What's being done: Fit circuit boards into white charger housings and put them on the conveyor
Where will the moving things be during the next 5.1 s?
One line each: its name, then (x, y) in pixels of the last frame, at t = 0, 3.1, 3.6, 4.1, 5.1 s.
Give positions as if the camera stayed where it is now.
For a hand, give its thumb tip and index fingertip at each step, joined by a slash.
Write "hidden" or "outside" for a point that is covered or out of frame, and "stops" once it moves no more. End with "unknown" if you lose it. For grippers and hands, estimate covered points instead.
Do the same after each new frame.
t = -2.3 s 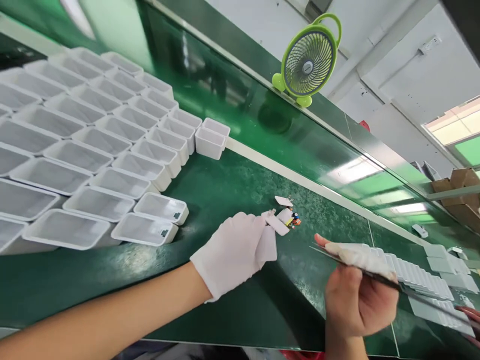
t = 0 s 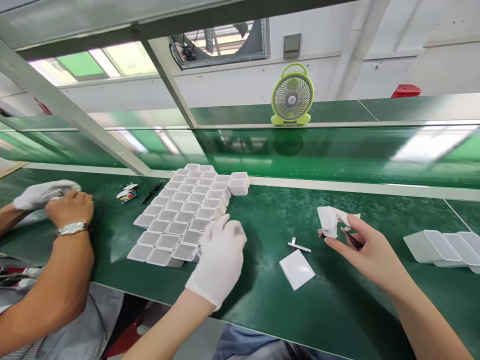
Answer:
metal tweezers: (353, 240) (350, 311) (349, 311) (349, 310) (337, 302)
circuit board with plug cover: (330, 222) (306, 266) (306, 266) (305, 266) (296, 295)
white charger housing: (234, 235) (294, 283) (295, 283) (296, 285) (297, 288)
left hand: (237, 242)/(243, 242) (293, 280)/(295, 246) (294, 280)/(296, 250) (296, 283)/(295, 247) (295, 282)/(300, 291)
right hand: (324, 236)/(326, 224) (309, 282)/(321, 273) unknown

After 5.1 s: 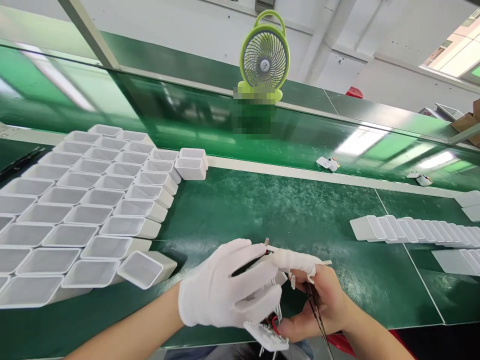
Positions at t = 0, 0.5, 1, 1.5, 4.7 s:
metal tweezers: (318, 315) (329, 239) (302, 250) (309, 262) (348, 169)
circuit board with plug cover: (271, 312) (237, 231) (241, 230) (246, 235) hidden
white charger housing: (263, 280) (236, 221) (240, 226) (243, 230) (272, 150)
white charger housing: (146, 269) (146, 269) (146, 269) (146, 269) (248, 212)
circuit board with plug cover: (421, 179) (421, 179) (421, 179) (421, 179) (338, 170)
left hand: (266, 287)/(272, 298) (253, 237)/(243, 222) (255, 234)/(245, 232) (259, 239)/(247, 235) (247, 223)/(249, 222)
right hand: (276, 325)/(267, 269) (342, 215)/(308, 238) (262, 244)/(255, 241) (265, 246)/(265, 252) (336, 179)/(337, 170)

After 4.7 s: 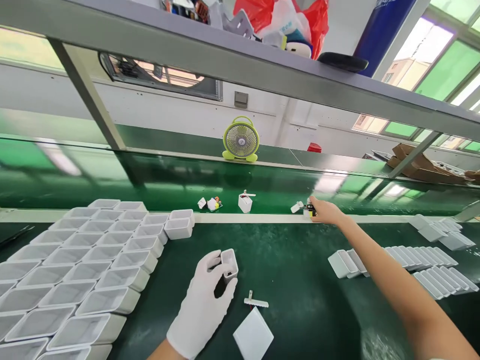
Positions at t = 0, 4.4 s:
white charger housing: (229, 264) (220, 321)
left hand: (227, 276)/(230, 275) (250, 355)/(247, 292)

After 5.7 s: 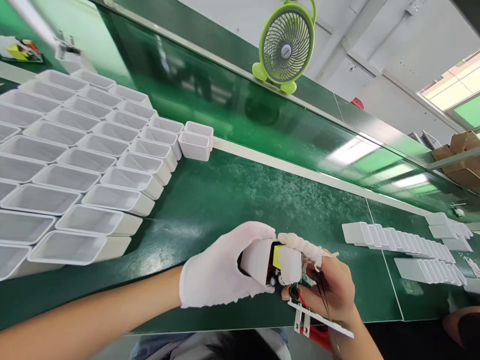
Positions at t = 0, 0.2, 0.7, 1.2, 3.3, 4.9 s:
metal tweezers: (324, 298) (324, 300) (325, 303) (325, 305) hidden (317, 305)
circuit board with plug cover: (287, 265) (287, 264) (287, 267) (289, 270) hidden (287, 275)
right hand: (286, 279)/(302, 278) (283, 280)/(294, 273) (284, 280)/(291, 265) (286, 283)/(289, 257) unknown

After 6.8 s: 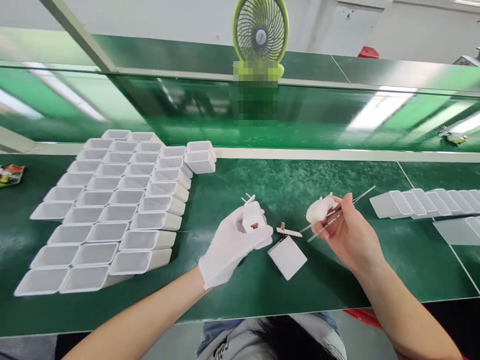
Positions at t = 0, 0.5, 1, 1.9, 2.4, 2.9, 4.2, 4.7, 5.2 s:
metal tweezers: (341, 212) (328, 249) (314, 261) (313, 254) (309, 254) hidden (357, 278) (366, 292) (359, 298)
white charger housing: (254, 221) (258, 224) (261, 225) (258, 223) (256, 220) (280, 258) (268, 246) stops
circuit board with plug cover: (255, 226) (262, 228) (268, 229) (267, 229) (265, 224) hidden (255, 255) (256, 256) (255, 260)
left hand: (276, 229)/(255, 225) (279, 233)/(265, 230) (275, 236)/(259, 229) (276, 229)/(253, 226) (274, 226)/(251, 224) (284, 291)/(286, 231) (277, 255)/(289, 233) (280, 255)/(291, 235) (283, 268)/(293, 240)
right hand: (342, 190)/(322, 210) (284, 236)/(279, 241) (279, 238)/(269, 249) (273, 238)/(265, 241) (273, 236)/(262, 238) (286, 275)/(275, 240) (321, 258)/(320, 254) (313, 261)/(304, 260) (320, 277)/(290, 270)

